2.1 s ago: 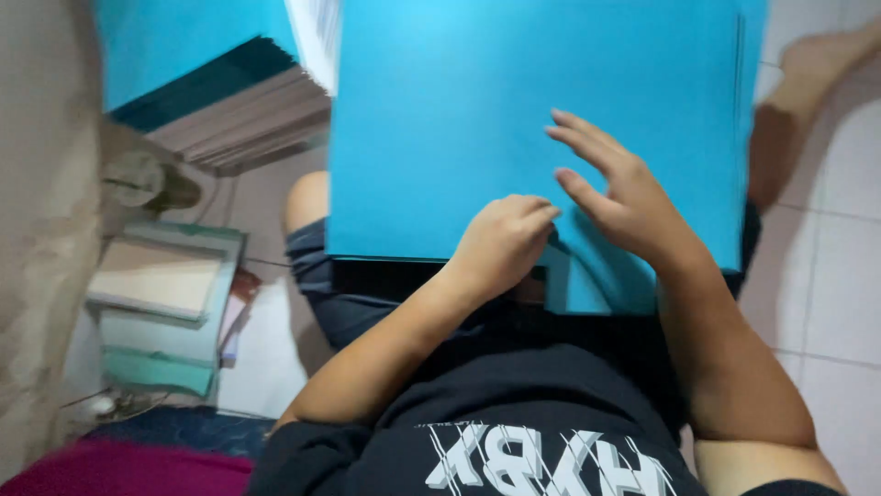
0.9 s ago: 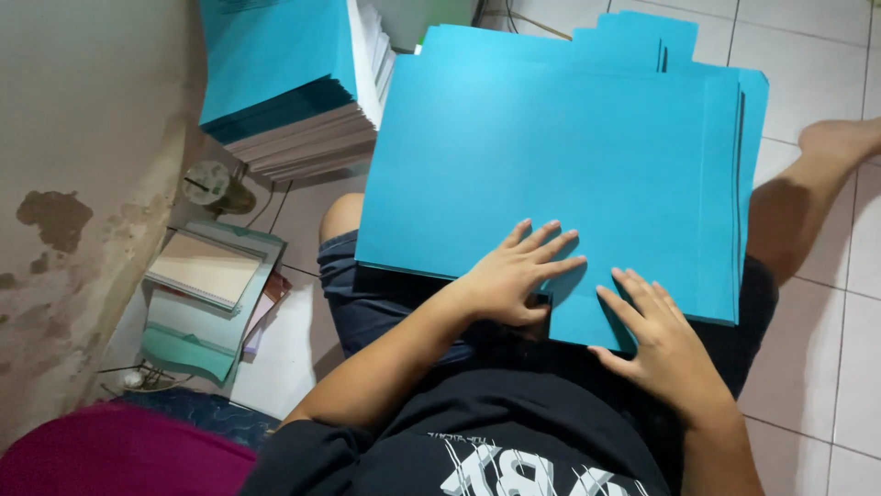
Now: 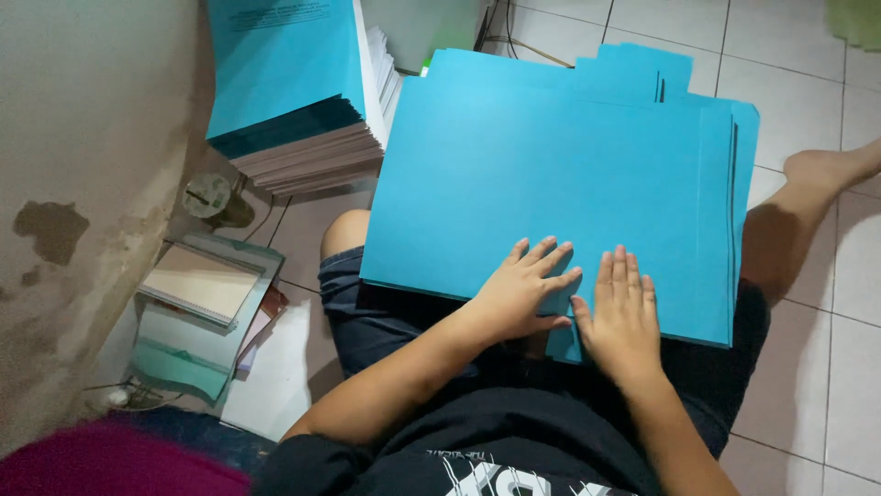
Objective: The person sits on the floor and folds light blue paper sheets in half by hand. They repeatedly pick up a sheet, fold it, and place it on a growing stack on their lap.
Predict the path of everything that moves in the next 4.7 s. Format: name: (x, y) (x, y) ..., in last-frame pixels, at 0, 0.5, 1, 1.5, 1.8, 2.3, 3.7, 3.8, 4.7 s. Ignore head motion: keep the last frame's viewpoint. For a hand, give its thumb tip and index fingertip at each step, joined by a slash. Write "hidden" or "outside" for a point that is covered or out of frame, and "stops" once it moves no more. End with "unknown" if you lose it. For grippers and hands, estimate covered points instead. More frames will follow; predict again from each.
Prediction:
light blue paper folder sheet: (551, 207) (551, 202) (554, 199) (560, 194) (533, 191) (491, 188) (493, 192) (495, 190) (679, 260)
left hand: (567, 324)/(581, 272) (569, 322)/(582, 270) (564, 322)/(582, 270) (566, 295)/(582, 281) (572, 290)/(596, 271) (581, 305)/(613, 273) (591, 324)/(632, 291) (590, 324)/(630, 292) (493, 278)/(499, 263)
right hand: (579, 297)/(611, 257) (600, 286)/(631, 248) (590, 275)/(625, 239) (697, 280)/(724, 255) (714, 298)/(745, 272) (629, 311)/(629, 278) (632, 172)/(650, 133) (630, 216)/(646, 174) (799, 260)/(792, 245)

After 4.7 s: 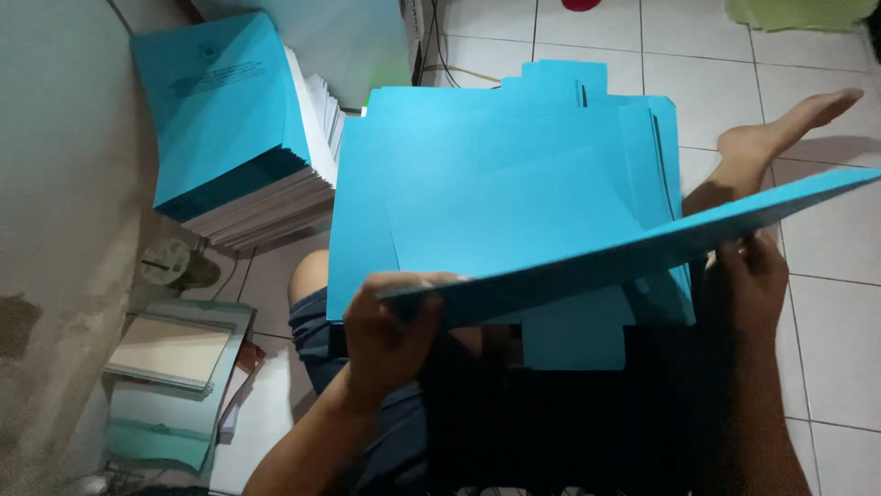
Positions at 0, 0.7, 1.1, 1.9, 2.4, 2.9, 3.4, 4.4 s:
light blue paper folder sheet: (606, 255) (494, 211) (508, 209) (501, 210) (501, 212) (507, 218) (506, 204) (497, 206)
left hand: (430, 302)/(429, 287) (422, 211)/(390, 177) (497, 246)/(483, 208) (444, 202)/(418, 166) (456, 202)/(426, 165) (457, 200)/(453, 163) (461, 266)/(422, 234) (433, 201)/(412, 169)
right hand: (719, 236)/(713, 223) (593, 196)/(612, 172) (547, 226)/(551, 187) (524, 158)/(536, 125) (573, 194)/(587, 160) (486, 182)/(485, 145) (582, 223)/(588, 182) (543, 176)/(560, 139)

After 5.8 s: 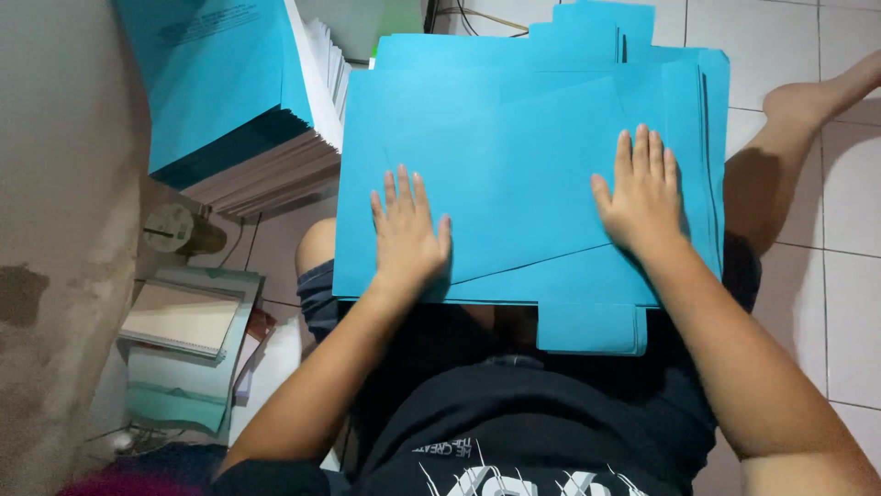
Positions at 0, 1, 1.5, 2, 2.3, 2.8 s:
light blue paper folder sheet: (512, 186) (547, 182) (453, 97) (188, 56) (203, 74) (201, 83)
left hand: (449, 215)/(423, 174) (489, 285)/(478, 227) (326, 271)/(356, 260) (137, 109)/(74, 84) (183, 153)/(158, 137) (176, 151)/(153, 141)
right hand: (591, 178)/(620, 137) (677, 161)/(673, 171) (513, 227)/(536, 177) (270, 40)/outside (278, 89)/(289, 50) (254, 116)/(276, 56)

